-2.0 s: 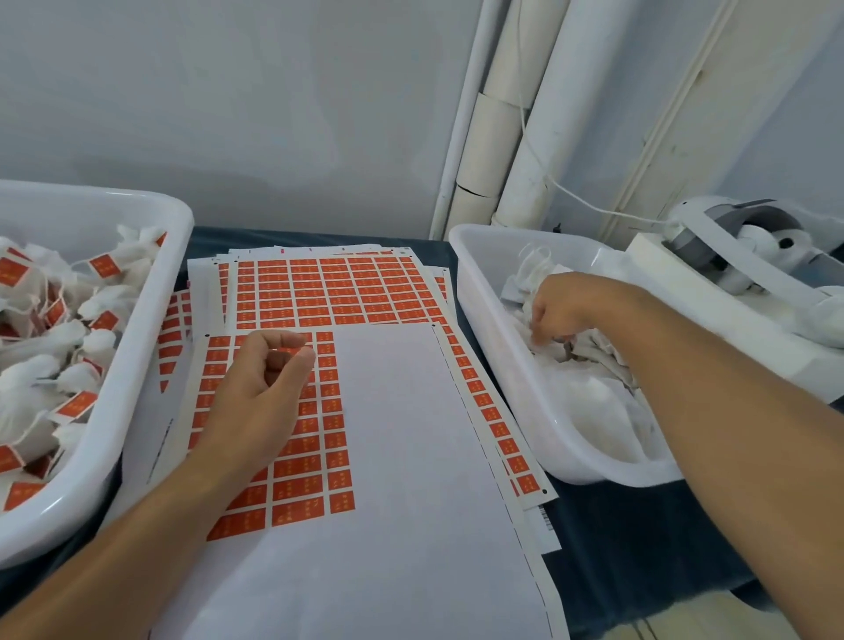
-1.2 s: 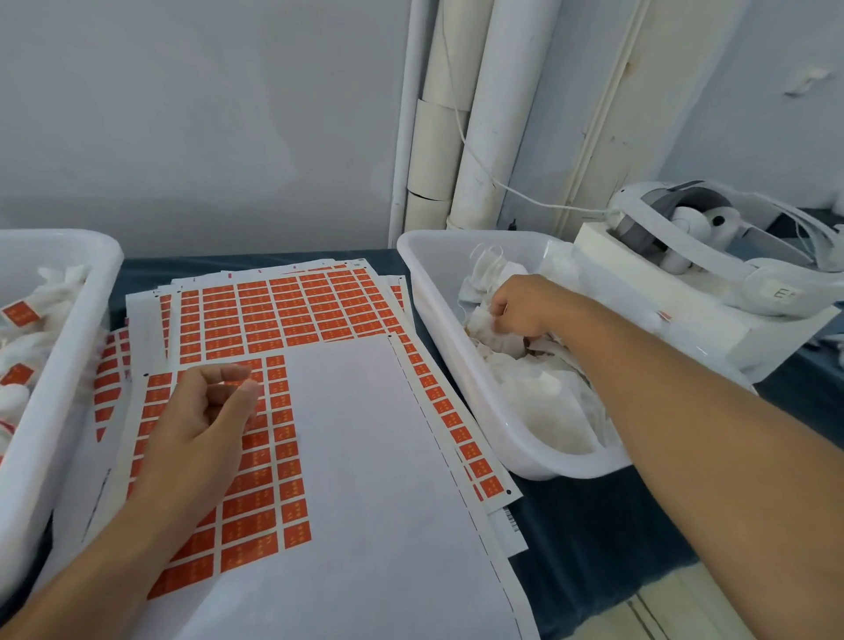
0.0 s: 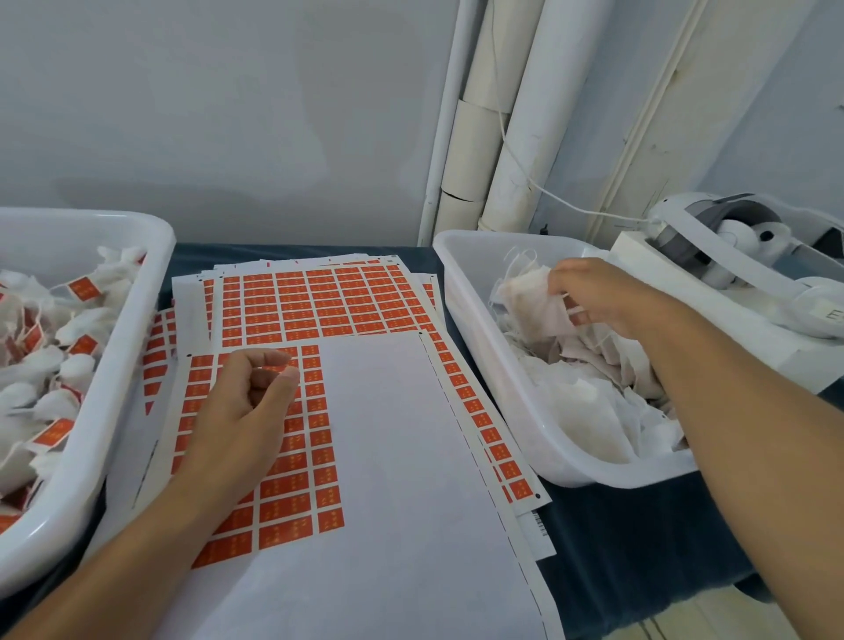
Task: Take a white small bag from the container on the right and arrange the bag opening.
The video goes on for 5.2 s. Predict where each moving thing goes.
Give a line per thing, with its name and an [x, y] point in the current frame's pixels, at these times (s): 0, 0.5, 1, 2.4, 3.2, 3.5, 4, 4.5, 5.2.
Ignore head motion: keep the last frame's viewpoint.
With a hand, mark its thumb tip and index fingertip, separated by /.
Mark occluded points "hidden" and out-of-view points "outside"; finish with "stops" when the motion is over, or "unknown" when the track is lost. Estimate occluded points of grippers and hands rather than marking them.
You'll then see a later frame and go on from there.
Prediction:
small white drawstring bag: [534, 303] [402, 174] [279, 335] [323, 391] [333, 401] [329, 387] [262, 372] [246, 367] [290, 402]
left hand: [290, 363]/[287, 364] [296, 357]/[293, 345] [254, 326]/[253, 321] [318, 373]/[316, 388] [327, 388]/[334, 393] [306, 369]/[348, 403] [248, 359]/[300, 356] [270, 342]/[288, 357] [319, 395]/[330, 434]
right hand: [552, 291]/[553, 291] [422, 170]/[384, 150] [300, 312]/[277, 296] [312, 334]/[305, 339] [358, 297]/[348, 307] [344, 306]/[335, 314] [272, 399]/[263, 409] [315, 352]/[302, 365] [280, 392]/[270, 399]

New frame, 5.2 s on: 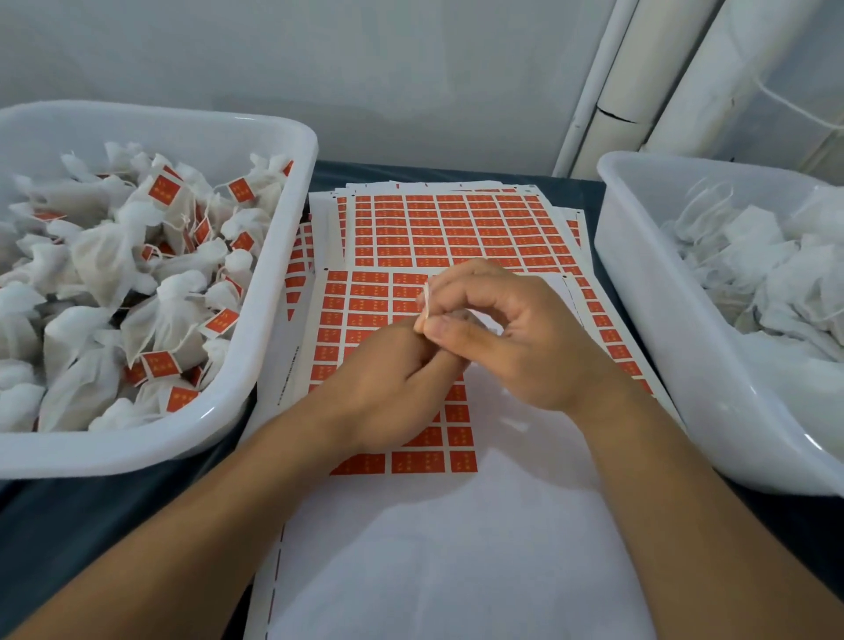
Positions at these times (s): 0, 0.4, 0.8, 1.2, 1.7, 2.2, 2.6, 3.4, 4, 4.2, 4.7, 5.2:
small white drawstring bag: [435, 327] [464, 355] [457, 362] [441, 362] [436, 335] [454, 317] [450, 306] [454, 322] stops
left hand: [465, 325]/[472, 370] [436, 312]/[449, 374] [429, 291]/[454, 356] [420, 287]/[460, 326] [406, 268]/[442, 275] [449, 284]/[473, 309] [444, 276]/[447, 279] [444, 272]/[447, 285] [440, 283]/[445, 289] [443, 280]/[447, 288] [419, 270]/[420, 276] [428, 268]/[440, 274]
right hand: [429, 314]/[417, 320] [446, 295]/[432, 293] [441, 309]/[442, 297] [445, 309]/[430, 307] [419, 334]/[409, 292] [447, 278]/[437, 276] [450, 267]/[440, 257] [458, 275]/[429, 277] [452, 276]/[431, 301] [447, 280]/[430, 301] stops

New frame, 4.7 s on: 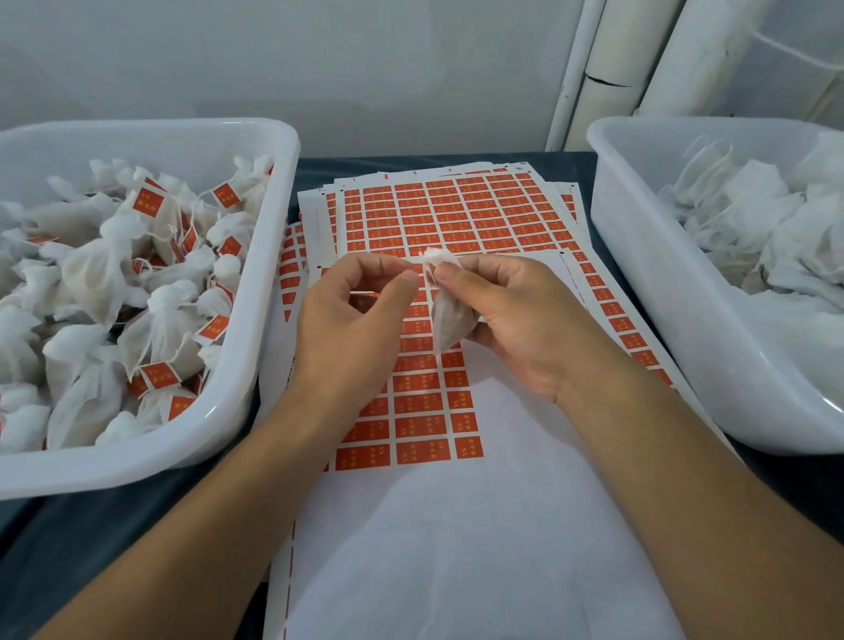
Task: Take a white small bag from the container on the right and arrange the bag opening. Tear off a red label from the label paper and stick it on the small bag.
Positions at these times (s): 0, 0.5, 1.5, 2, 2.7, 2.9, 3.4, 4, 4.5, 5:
small white drawstring bag: [450, 309] [449, 312] [447, 308] [447, 309] [435, 317] [439, 309] [454, 290] [422, 329] [438, 343] [441, 355]
left hand: [407, 258]/[409, 264] [415, 256]/[429, 261] [428, 270]/[420, 265] [427, 258]/[435, 264] [386, 245]/[410, 262] [380, 240]/[405, 259] [355, 229]/[377, 246] [387, 256]/[377, 245] outside outside
right hand: [435, 263]/[422, 289] [433, 265]/[418, 292] [437, 266]/[422, 282] [434, 264]/[421, 277] [409, 270]/[412, 262] [388, 310]/[411, 268] [401, 298]/[426, 251] [405, 304]/[420, 297] [424, 334]/[432, 291] [434, 366]/[462, 286]

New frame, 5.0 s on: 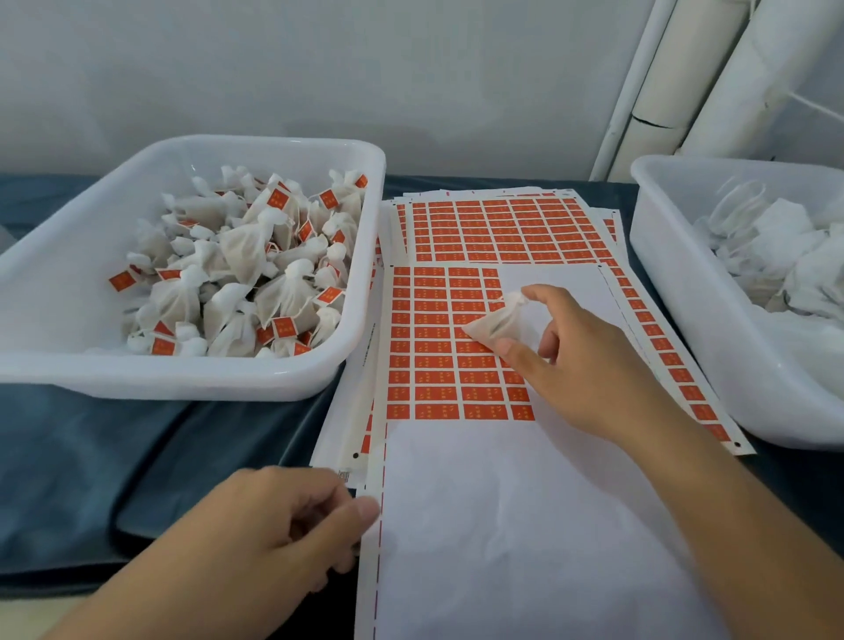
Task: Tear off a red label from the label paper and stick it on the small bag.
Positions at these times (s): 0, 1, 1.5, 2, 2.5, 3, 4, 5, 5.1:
left hand: [384, 499]/[391, 519] [403, 396]/[419, 397] [402, 401]/[419, 399] [394, 398]/[403, 403] [398, 409]/[410, 409] [387, 397]/[400, 407] [388, 395]/[396, 413] [387, 398]/[402, 403] [387, 398]/[403, 401]
right hand: [495, 340]/[519, 282] [396, 407]/[410, 378] [406, 391]/[420, 393] [392, 416]/[403, 391] [412, 380]/[422, 392] [393, 412]/[407, 398] [391, 408]/[398, 394] [423, 380]/[432, 382] [420, 382]/[430, 381]

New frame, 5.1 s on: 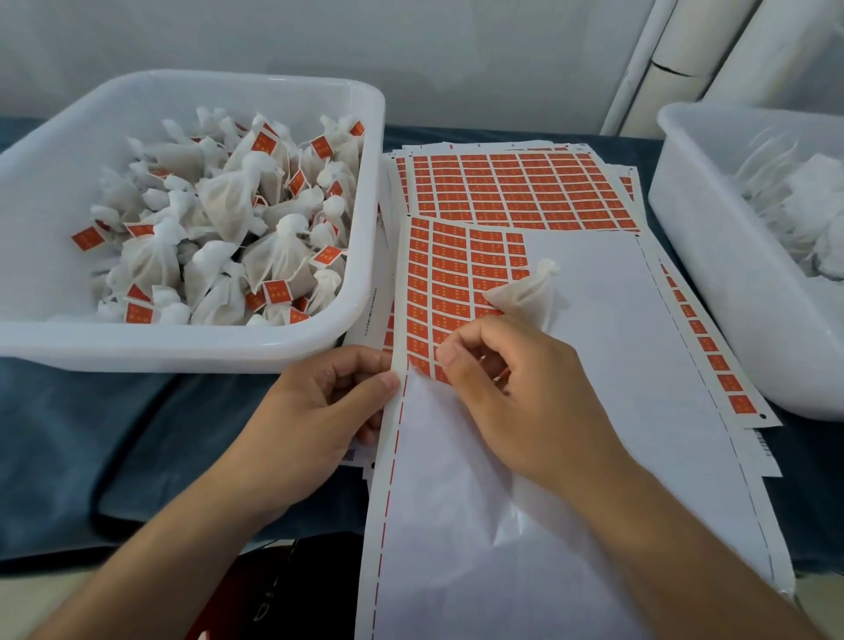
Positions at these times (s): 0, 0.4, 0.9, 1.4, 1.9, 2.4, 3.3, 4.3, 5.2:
small white drawstring bag: [526, 296] [526, 296] [526, 296] [526, 296] [557, 272] [528, 287] [518, 305] [510, 306] [487, 257]
red label: hidden hidden [524, 244] [641, 152] [611, 191] [606, 173] [546, 228] [520, 227] [540, 220]
left hand: [396, 370]/[414, 373] [394, 369]/[414, 375] [383, 370]/[405, 357] [487, 418]/[497, 453] [587, 273]/[585, 226] [557, 249]/[558, 235] [526, 230]/[568, 213] [516, 222]/[546, 179] [549, 236]/[534, 184]
right hand: [435, 353]/[443, 351] [411, 352]/[422, 353] [541, 217]/[536, 240] [630, 144]/[607, 150] [633, 176]/[616, 185] [613, 173]/[613, 175] [558, 224]/[571, 208] [527, 229]/[546, 180] [541, 213]/[550, 209]

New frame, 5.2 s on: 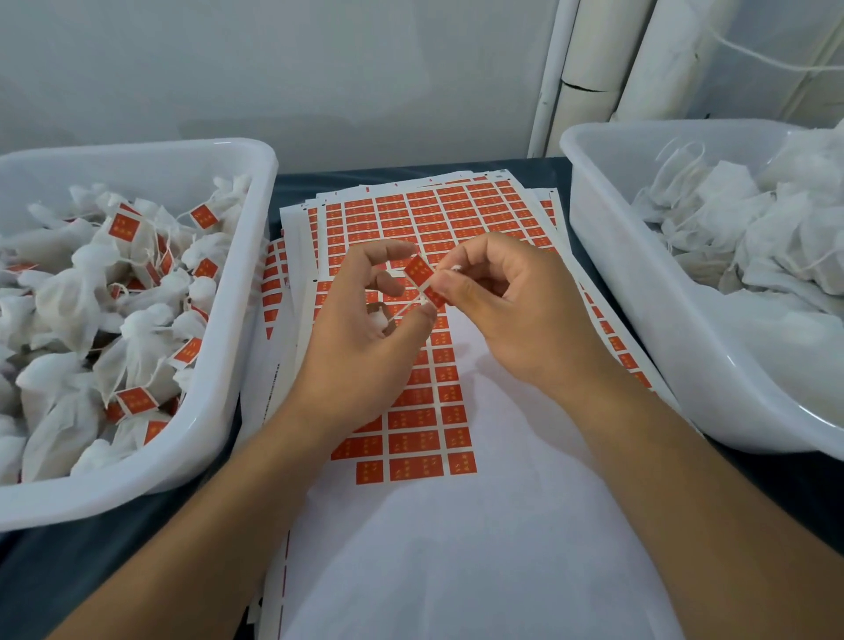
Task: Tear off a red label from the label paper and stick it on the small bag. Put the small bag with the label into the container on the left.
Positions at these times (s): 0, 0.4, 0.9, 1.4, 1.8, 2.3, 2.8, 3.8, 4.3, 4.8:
small white drawstring bag: [382, 322] [378, 317] [376, 319] [376, 317] [379, 319] [374, 322] [383, 328] [197, 304] [66, 287] [66, 287]
red label: [426, 280] [426, 279] [426, 275] [429, 270] [438, 282] [431, 288] [430, 284] [403, 259] hidden hidden
left hand: [442, 293]/[415, 240] [439, 276]/[425, 262] [433, 279]/[410, 267] [429, 276]/[421, 271] [437, 277]/[437, 262] [434, 275]/[427, 296] [433, 283]/[428, 294] [388, 273]/[383, 237] [104, 193]/[100, 180] [400, 220]/[389, 201]
right hand: [427, 270]/[433, 267] [431, 273]/[443, 256] [427, 264]/[446, 230] [435, 264]/[452, 239] [439, 261]/[456, 238] [433, 259]/[452, 224] [433, 274]/[428, 284] [462, 281]/[415, 263] [449, 262]/[423, 264] [461, 257]/[447, 286]

